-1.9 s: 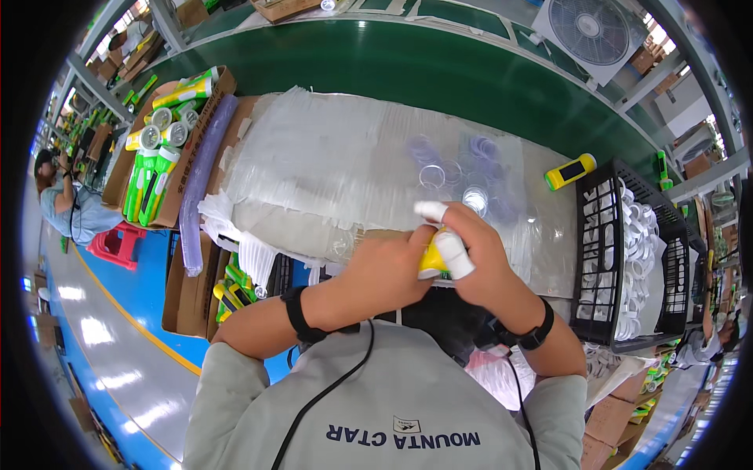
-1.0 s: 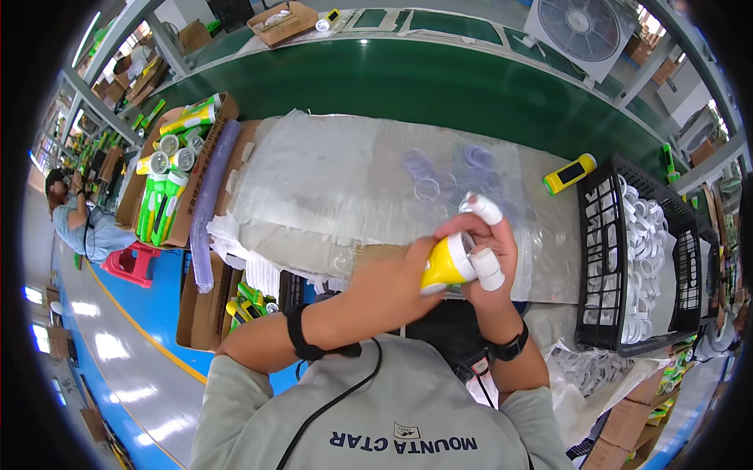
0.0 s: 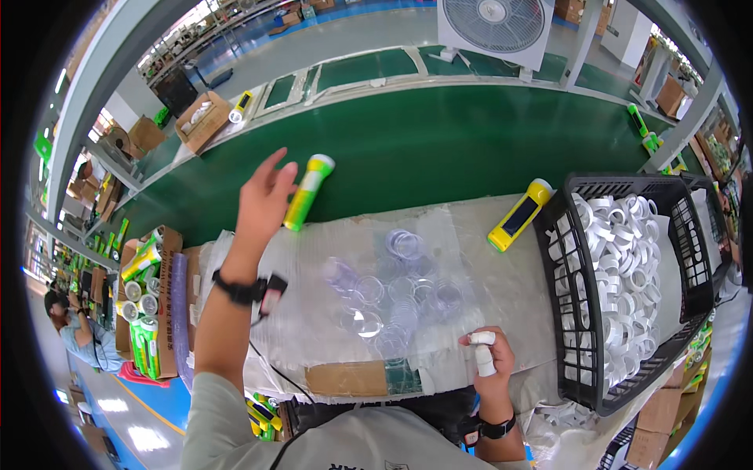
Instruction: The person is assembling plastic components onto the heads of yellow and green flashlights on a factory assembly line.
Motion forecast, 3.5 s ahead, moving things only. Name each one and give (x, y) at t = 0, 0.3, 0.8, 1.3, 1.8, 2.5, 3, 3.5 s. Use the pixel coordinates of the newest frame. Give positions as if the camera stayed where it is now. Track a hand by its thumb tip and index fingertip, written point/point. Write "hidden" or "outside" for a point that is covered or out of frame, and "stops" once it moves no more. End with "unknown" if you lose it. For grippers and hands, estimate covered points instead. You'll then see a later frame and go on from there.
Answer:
yellow and green flashlight: (307, 193) (406, 232) (396, 192) (301, 177) (243, 202) (205, 222) stops
strip of white finger tape: (485, 361) (476, 377) (446, 240) (320, 293) (339, 411) (336, 436) outside (398, 438)
left hand: (291, 178)/(281, 168) (351, 412)/(365, 391) (329, 406)/(336, 391) (278, 380)/(273, 361) (328, 421)/(326, 402) (329, 441)/(330, 431) outside/(345, 456) (378, 456)/(376, 441)
right hand: (472, 346)/(472, 339) (459, 360)/(459, 333) (443, 240)/(440, 215) (282, 277)/(273, 248) (307, 404)/(301, 336) (332, 405)/(319, 397) outside/(325, 436) (412, 422)/(315, 372)

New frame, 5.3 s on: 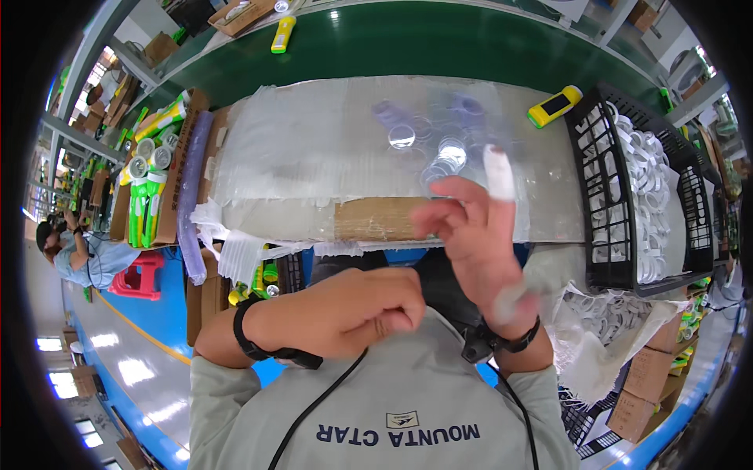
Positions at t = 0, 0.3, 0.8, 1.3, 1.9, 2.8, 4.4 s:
strip of white finger tape: (513, 304) (517, 263) (515, 312) (448, 368) (415, 373) (425, 349) (451, 307)
left hand: (405, 329)/(414, 322) (448, 304)/(462, 270) (481, 320)/(490, 304) (431, 355)/(441, 344) (419, 365)/(442, 347) (367, 378)/(394, 367) (387, 317)/(371, 316)
right hand: (510, 318)/(473, 154) (552, 230)/(431, 168) (557, 295)/(403, 197) (425, 411)/(407, 214) (413, 396)/(442, 304) (407, 329)/(409, 255) (444, 263)/(480, 177)

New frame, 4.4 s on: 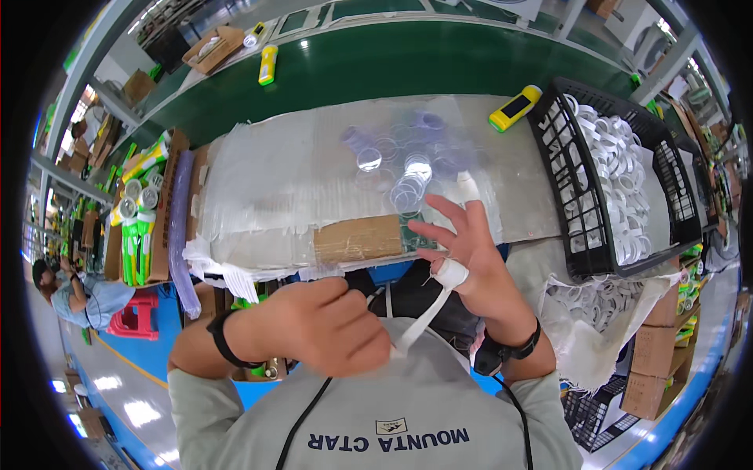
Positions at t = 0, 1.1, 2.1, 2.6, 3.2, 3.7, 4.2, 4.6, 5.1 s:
strip of white finger tape: (428, 311) (409, 274) (393, 357) (391, 371) (258, 356) (321, 323) (350, 329) (412, 315) (387, 333)
left hand: (370, 327)/(353, 326) (381, 189)/(369, 183) (305, 376)/(277, 370) (301, 387)/(274, 381) (242, 377)/(204, 351) (294, 366)/(271, 342) (339, 345)/(331, 339) (410, 320)/(414, 297) (397, 303)/(395, 303)
right hand: (417, 272)/(445, 187) (397, 345)/(396, 235) (455, 344)/(496, 319) (451, 359)/(496, 335) (537, 266)/(560, 287) (534, 281)/(516, 290) (489, 294)/(494, 302) (410, 297)/(451, 309) (404, 295)/(433, 300)

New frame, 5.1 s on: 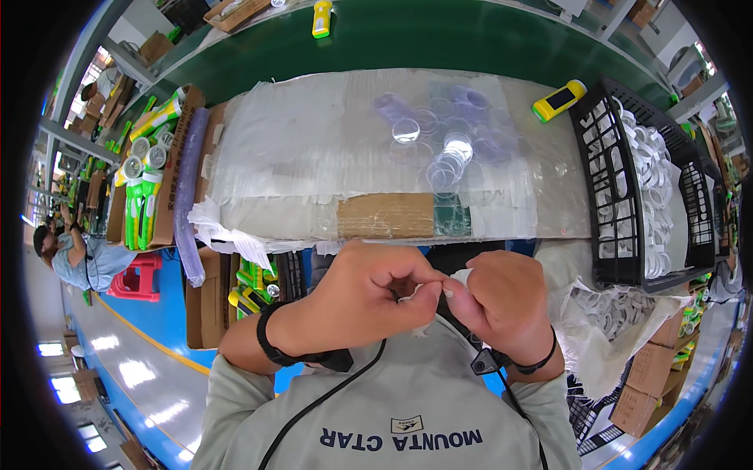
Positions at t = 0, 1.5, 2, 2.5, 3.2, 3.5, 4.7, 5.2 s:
strip of white finger tape: (421, 328) (449, 335) (410, 375) hidden hidden hidden hidden hidden
left hand: (436, 295)/(434, 294) (440, 351)/(432, 341) (399, 402)/(419, 378) (326, 290)/(329, 301) (276, 231)/(290, 228) (279, 236)/(284, 228) (275, 222)/(274, 212) (266, 227)/(263, 217)
right hand: (443, 286)/(475, 295) (436, 346)/(444, 292) (416, 340)/(412, 304) (417, 355)/(427, 298) (430, 333)/(420, 310) (436, 323)/(425, 303) (447, 298)/(434, 282) (448, 290)/(434, 278)

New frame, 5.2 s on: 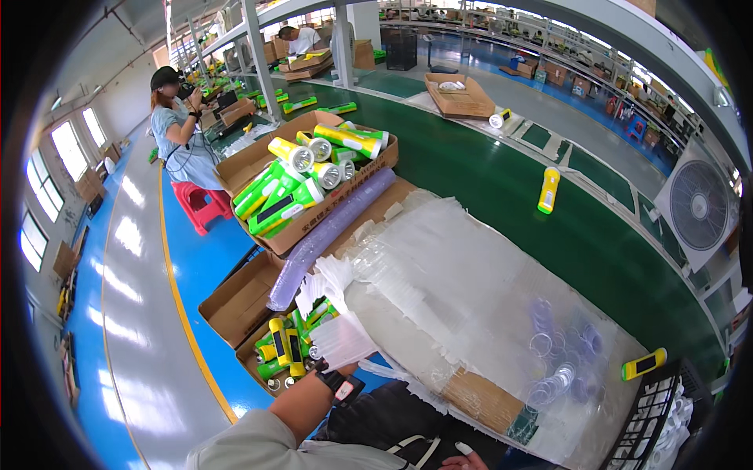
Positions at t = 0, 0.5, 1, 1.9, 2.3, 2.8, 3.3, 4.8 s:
left hand: (363, 313)/(365, 302) (357, 320)/(355, 309) (355, 325)/(350, 314) (357, 347)/(357, 334) (344, 346)/(346, 339) (471, 454)/(490, 439) (468, 449)/(475, 446) (472, 456)/(476, 455)
right hand: (464, 464)/(457, 447) (466, 462)/(459, 446) (468, 461)/(460, 445) (452, 469)/(446, 453) (500, 456)/(472, 464) (474, 454)/(539, 409) (469, 456)/(546, 421) (477, 454)/(550, 420)

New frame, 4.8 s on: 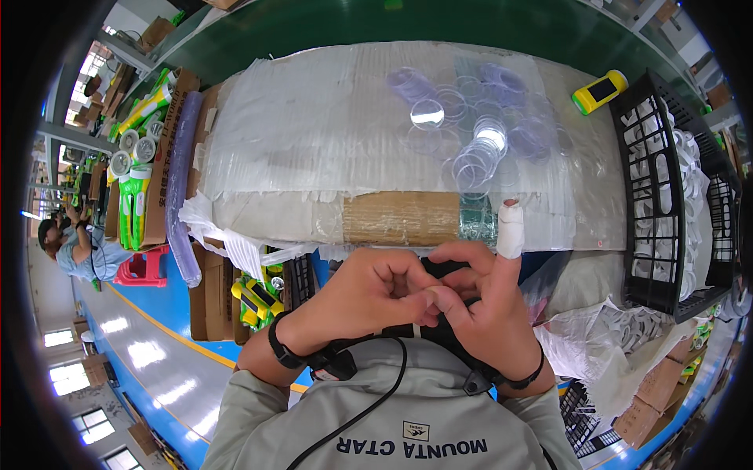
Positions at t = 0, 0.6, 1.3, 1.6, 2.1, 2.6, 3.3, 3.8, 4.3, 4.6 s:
left hand: (427, 302)/(433, 297) (294, 236)/(305, 222) (313, 218)/(301, 181) (296, 221)/(287, 183) (294, 227)/(289, 187) (298, 220)/(293, 181) (296, 224)/(288, 188) (294, 225)/(287, 188) unknown
right hand: (435, 296)/(499, 201) (411, 457)/(315, 305) (386, 16)/outside (523, 263)/(472, 237) (628, 259)/(558, 227) (676, 157)/(537, 86) unknown

